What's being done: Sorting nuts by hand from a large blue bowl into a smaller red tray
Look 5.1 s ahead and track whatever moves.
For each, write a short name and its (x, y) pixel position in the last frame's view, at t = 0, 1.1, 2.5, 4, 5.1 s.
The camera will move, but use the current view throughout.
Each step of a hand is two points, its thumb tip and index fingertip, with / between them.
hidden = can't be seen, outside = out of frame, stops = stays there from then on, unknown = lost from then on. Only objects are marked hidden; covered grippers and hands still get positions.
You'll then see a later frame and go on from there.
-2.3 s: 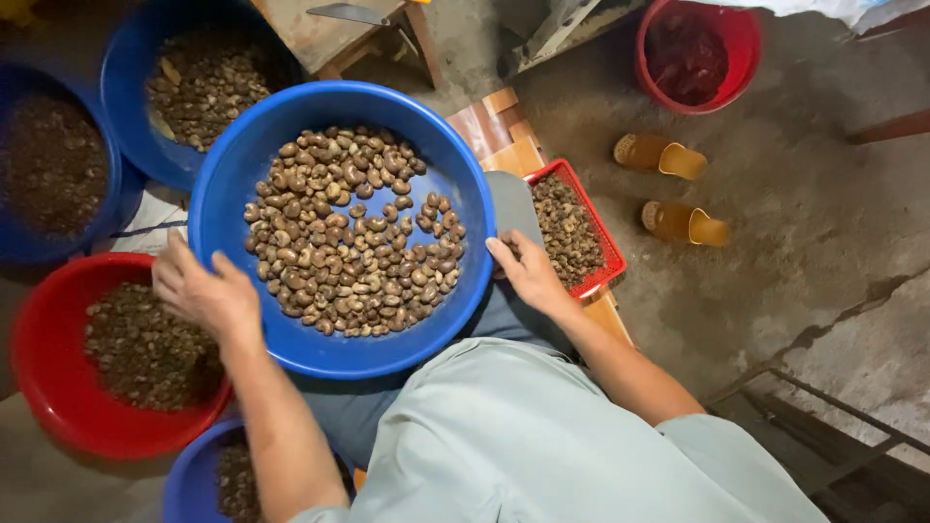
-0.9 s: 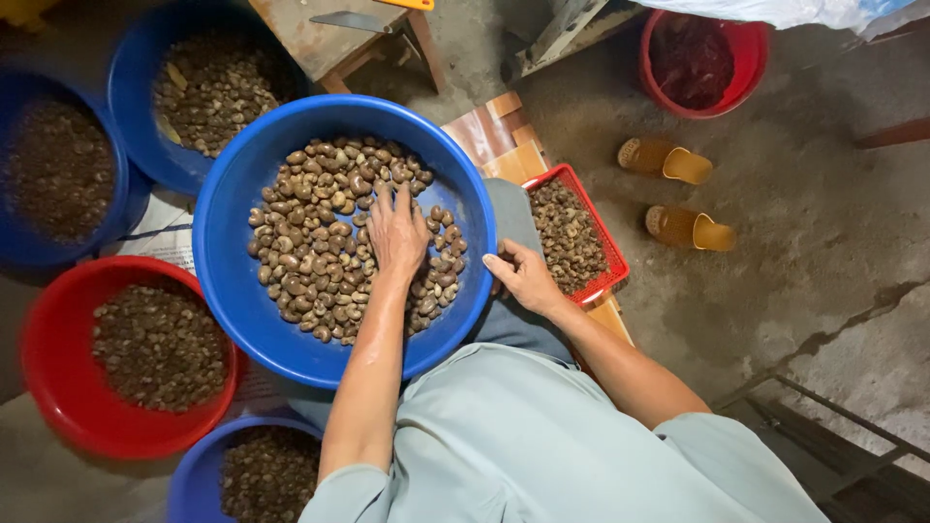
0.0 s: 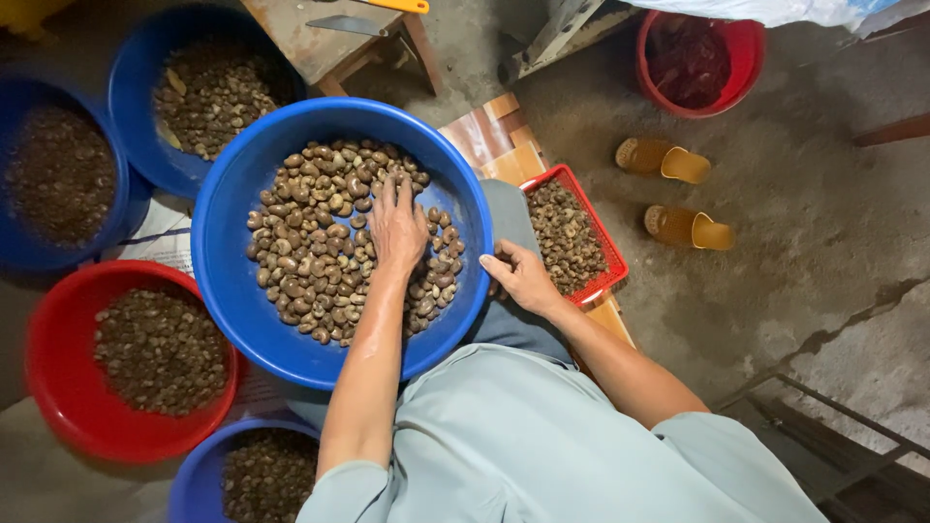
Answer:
left hand: (417, 208)/(407, 182) (412, 209)/(399, 182) (413, 208)/(400, 182) (367, 278)/(354, 254) (353, 314)/(343, 291)
right hand: (482, 260)/(484, 265) (482, 260)/(484, 265) (483, 260)/(486, 267) (502, 229)/(504, 231) (396, 252)/(394, 205)

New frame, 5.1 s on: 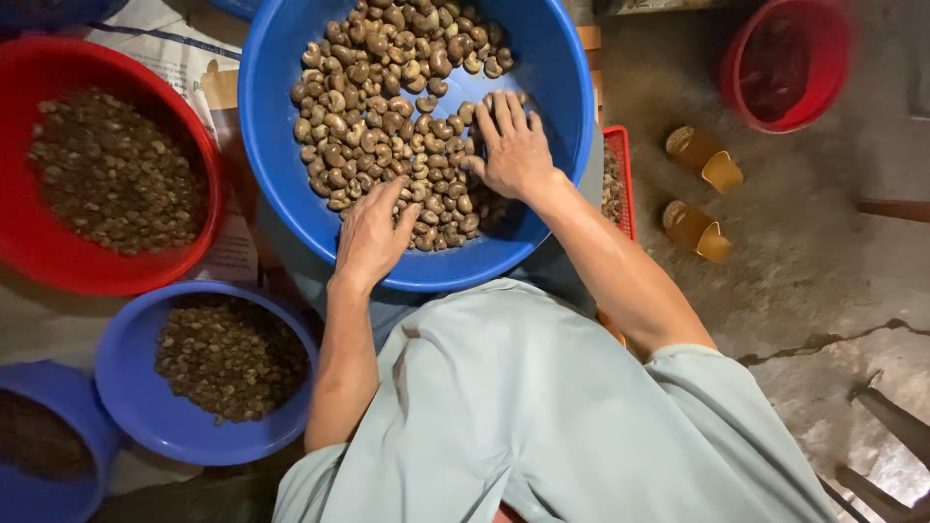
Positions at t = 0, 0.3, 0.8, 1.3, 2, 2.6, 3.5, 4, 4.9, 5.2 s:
large blue bowl of cashew nuts: (416, 116) (416, 116) (416, 116) (428, 113) (437, 113) (432, 113) (430, 113) (432, 115) (438, 114) (440, 116)
left hand: (414, 207)/(404, 177) (415, 207)/(405, 178) (416, 204)/(405, 174) (455, 118)/(466, 88) (463, 153)/(476, 132) (441, 155)/(447, 140) (455, 99)/(483, 29) (475, 107)/(485, 77) (420, 181)/(419, 161) (300, 214)/(241, 201)
right hand: (465, 155)/(479, 101) (465, 131)/(481, 79) (478, 161)/(484, 111) (512, 171)/(518, 150) (519, 168)/(521, 147) (517, 167)/(521, 151) (520, 169)/(522, 150) (520, 169)/(520, 151) (528, 168)/(530, 151) (528, 169)/(531, 152)

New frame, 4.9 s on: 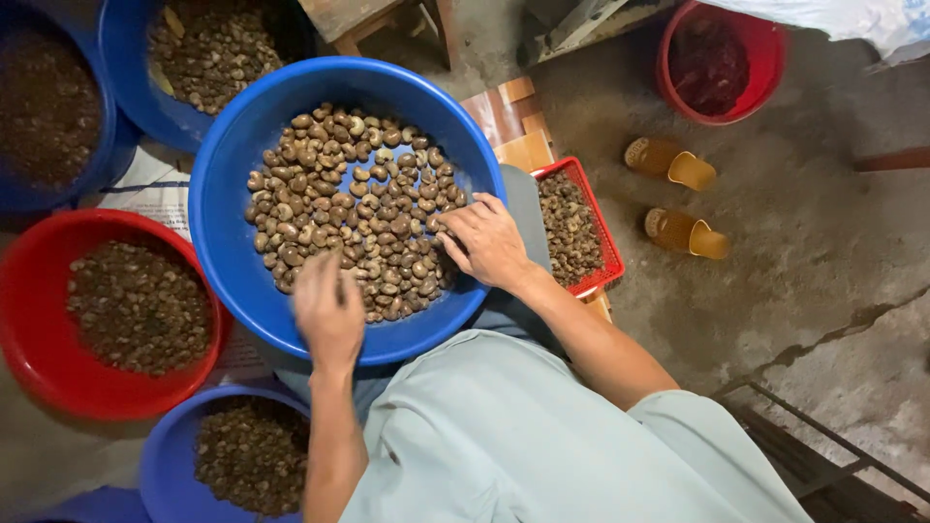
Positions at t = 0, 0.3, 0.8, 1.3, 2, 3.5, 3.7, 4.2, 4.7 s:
left hand: (344, 270)/(340, 253) (247, 323)/(190, 326) (222, 292)/(211, 281) (199, 244)/(187, 226) (395, 209)/(391, 177) (437, 213)/(441, 186) (406, 208)/(413, 178) (394, 169)/(380, 167) (369, 198)/(364, 190)
right hand: (437, 235)/(437, 219) (438, 236)/(437, 220) (434, 256)/(434, 237) (434, 245)/(432, 228) (439, 223)/(436, 216) (437, 220)/(437, 215) stops

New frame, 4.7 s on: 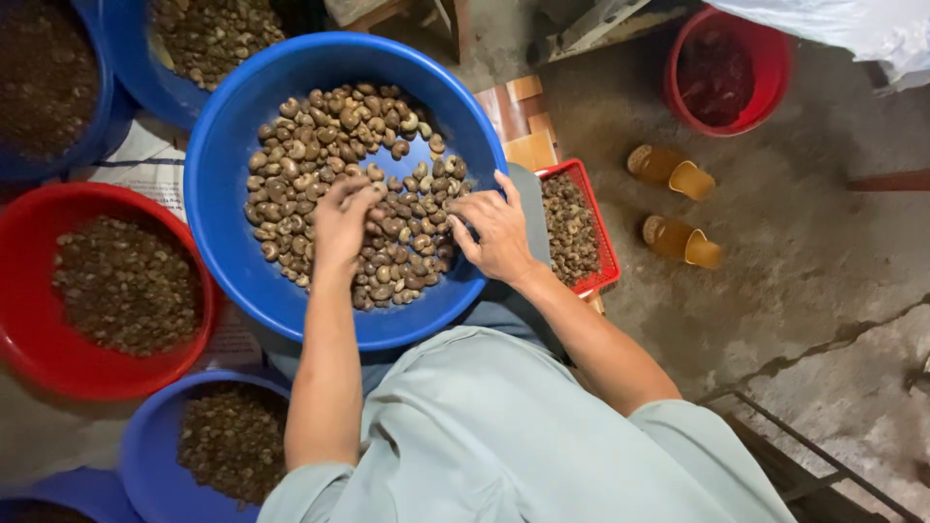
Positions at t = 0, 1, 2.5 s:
left hand: (374, 192)/(369, 183) (317, 238)/(312, 228) (317, 252)/(316, 242)

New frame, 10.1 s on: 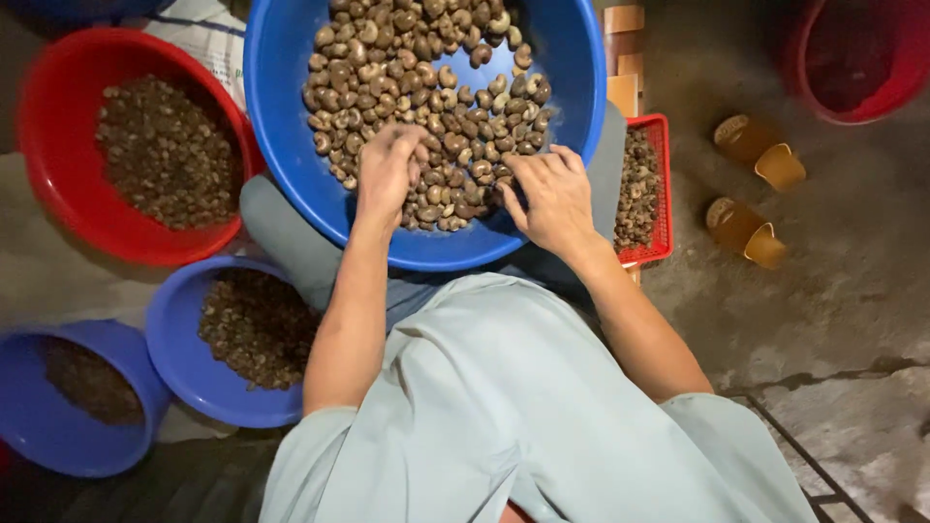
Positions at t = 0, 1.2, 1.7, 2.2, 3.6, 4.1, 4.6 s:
small handful of cashew nuts: (420, 153) hidden hidden hidden hidden (388, 126) (360, 123)
left hand: (414, 139)/(425, 140) (392, 142)/(393, 133) (429, 121)/(424, 107) (442, 109)/(442, 97) (413, 115)/(395, 98) (396, 96)/(398, 98) (359, 94)/(363, 100)
right hand: (500, 184)/(506, 159) (443, 190)/(434, 134) (458, 211)/(453, 160) (461, 217)/(464, 178) (464, 219)/(466, 180) (462, 219)/(467, 183) (482, 125)/(462, 100)

